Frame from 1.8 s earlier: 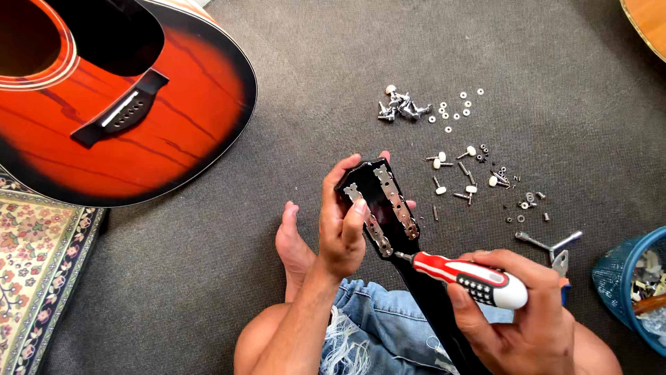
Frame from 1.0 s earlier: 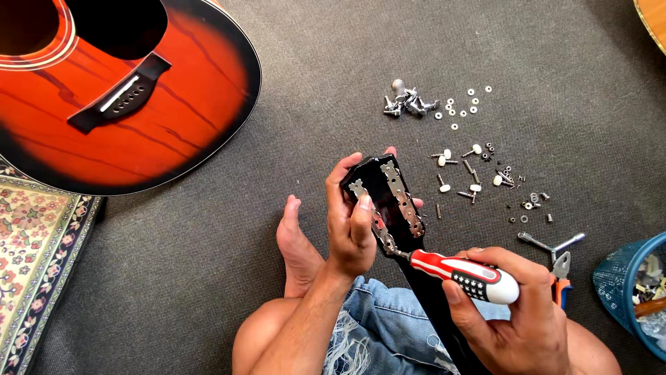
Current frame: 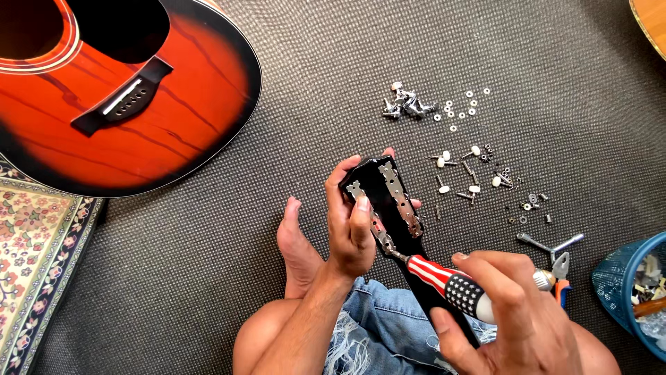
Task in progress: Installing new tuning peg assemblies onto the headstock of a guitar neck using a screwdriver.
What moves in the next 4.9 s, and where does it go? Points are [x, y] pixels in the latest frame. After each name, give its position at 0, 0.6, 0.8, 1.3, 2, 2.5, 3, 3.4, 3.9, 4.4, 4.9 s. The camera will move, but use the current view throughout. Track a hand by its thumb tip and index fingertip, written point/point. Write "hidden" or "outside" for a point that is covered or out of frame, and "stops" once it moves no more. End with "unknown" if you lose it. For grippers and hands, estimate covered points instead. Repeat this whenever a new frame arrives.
stars-and-stripes screwdriver: [447, 284] [451, 285] [452, 285] [449, 287] [470, 279] [464, 279] [469, 273] [457, 265] [503, 289] [469, 277] [434, 286]
right hand: [439, 305]/[467, 260] [442, 303]/[473, 264] [438, 303]/[469, 260] [440, 306]/[467, 264] [467, 297]/[500, 264] [460, 295]/[488, 259] [461, 291]/[497, 254] [453, 285]/[481, 245] [485, 295]/[499, 263] [447, 280]/[443, 244] [413, 290]/[408, 251]

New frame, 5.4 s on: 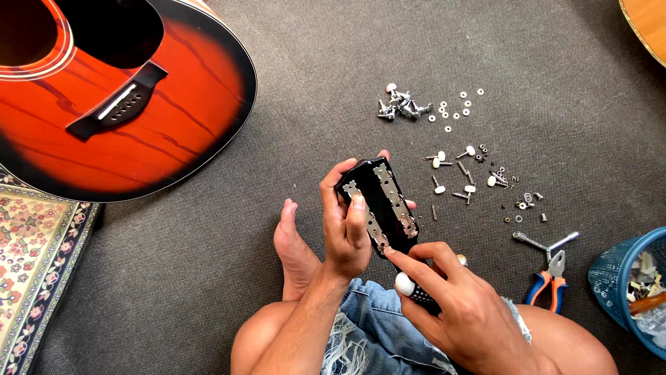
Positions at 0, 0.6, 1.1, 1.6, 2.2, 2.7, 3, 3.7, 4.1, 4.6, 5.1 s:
stars-and-stripes screwdriver: [415, 290] [415, 289] [417, 290] [417, 290] [417, 291] [416, 291] [417, 291] [417, 291] [418, 290] [455, 277] [471, 269]
right hand: [401, 296]/[390, 254] [402, 294]/[389, 252] [403, 294]/[391, 254] [402, 296]/[391, 256] [403, 296]/[391, 254] [403, 295]/[391, 255] [403, 296]/[391, 254] [403, 295]/[392, 253] [404, 297]/[392, 254] [425, 282]/[435, 240] [477, 289]/[490, 251]

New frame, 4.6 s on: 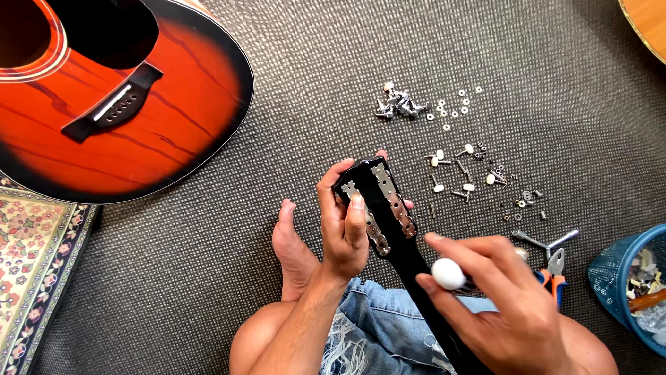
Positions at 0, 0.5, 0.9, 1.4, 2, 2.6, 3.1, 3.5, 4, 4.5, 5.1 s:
stars-and-stripes screwdriver: [454, 277] [470, 269] [449, 269] [442, 272] [425, 259] [396, 232] [406, 252] [413, 255] [425, 261] [430, 272] [434, 277]
right hand: [424, 281]/[433, 240] [475, 288]/[489, 251] [449, 288]/[464, 253] [434, 299]/[456, 250] [421, 287]/[418, 233] [371, 257]/[393, 233] [403, 263]/[407, 234] [413, 264]/[433, 253] [429, 278]/[426, 237] [436, 283]/[441, 259] [432, 285]/[448, 259]

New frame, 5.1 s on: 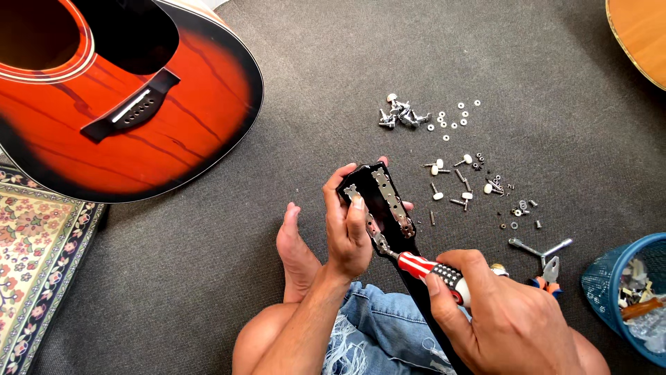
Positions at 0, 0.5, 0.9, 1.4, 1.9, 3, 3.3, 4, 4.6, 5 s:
right hand: [433, 284]/[448, 260] [430, 289]/[441, 258] [433, 289]/[440, 248] [420, 282]/[438, 260] [425, 289]/[439, 263] [418, 287]/[435, 263] [421, 289]/[433, 265] [424, 286]/[436, 261] [432, 288]/[436, 255] [426, 286]/[433, 274]

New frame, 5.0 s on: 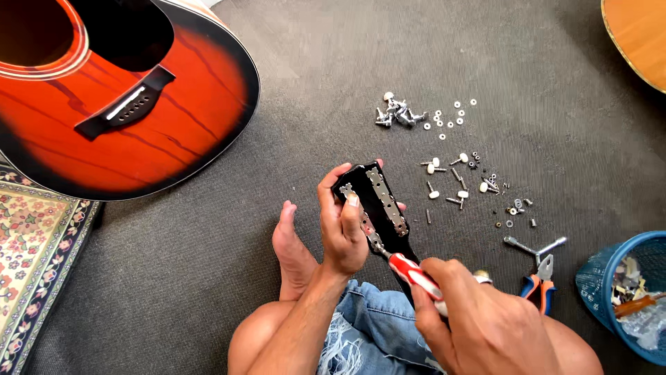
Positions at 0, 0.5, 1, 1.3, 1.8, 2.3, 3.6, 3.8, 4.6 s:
stars-and-stripes screwdriver: [417, 278] [419, 274] [415, 274] [419, 268] [419, 266] [505, 280] [406, 272] [420, 263] [516, 199]
right hand: [421, 285]/[428, 272] [412, 284]/[432, 265] [417, 289]/[429, 260] [418, 278]/[429, 252] [417, 275]/[435, 257] [493, 275]/[510, 252] [386, 259]/[381, 239] [390, 256]/[392, 228] [487, 185]/[487, 185]

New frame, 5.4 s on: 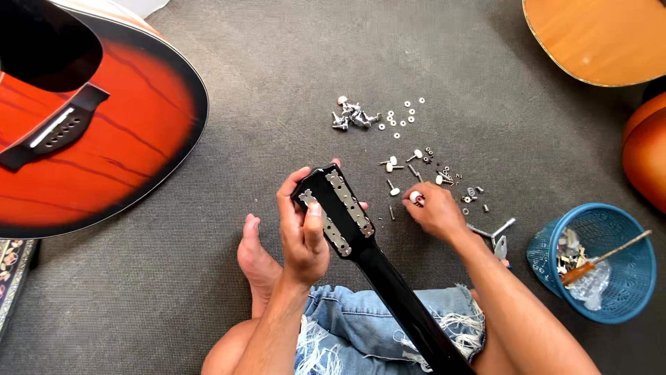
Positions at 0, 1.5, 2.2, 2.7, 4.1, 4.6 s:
stars-and-stripes screwdriver: [417, 199] [328, 188] [326, 182] [327, 181] [326, 182] [322, 184]
black guitar neck with headstock: [363, 249] [349, 250] stops
right hand: [406, 203]/[406, 197] [300, 203]/[294, 202] [297, 201]/[296, 197] [300, 198]/[297, 193] [304, 190]/[305, 186] [303, 193]/[303, 188]

